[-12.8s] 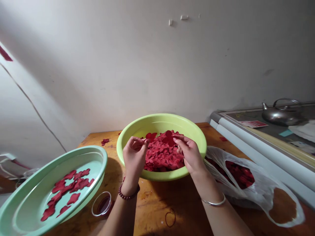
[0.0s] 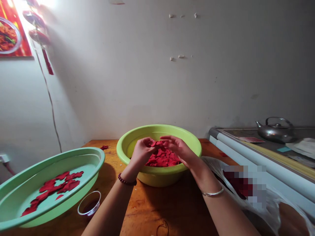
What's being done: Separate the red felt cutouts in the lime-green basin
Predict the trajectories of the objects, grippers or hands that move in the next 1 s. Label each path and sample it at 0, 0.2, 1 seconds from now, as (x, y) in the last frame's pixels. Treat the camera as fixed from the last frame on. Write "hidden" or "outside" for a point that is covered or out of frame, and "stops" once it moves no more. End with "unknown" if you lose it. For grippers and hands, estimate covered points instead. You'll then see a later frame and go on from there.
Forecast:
stack of red felt cutouts: (157, 144) (158, 144) (162, 139)

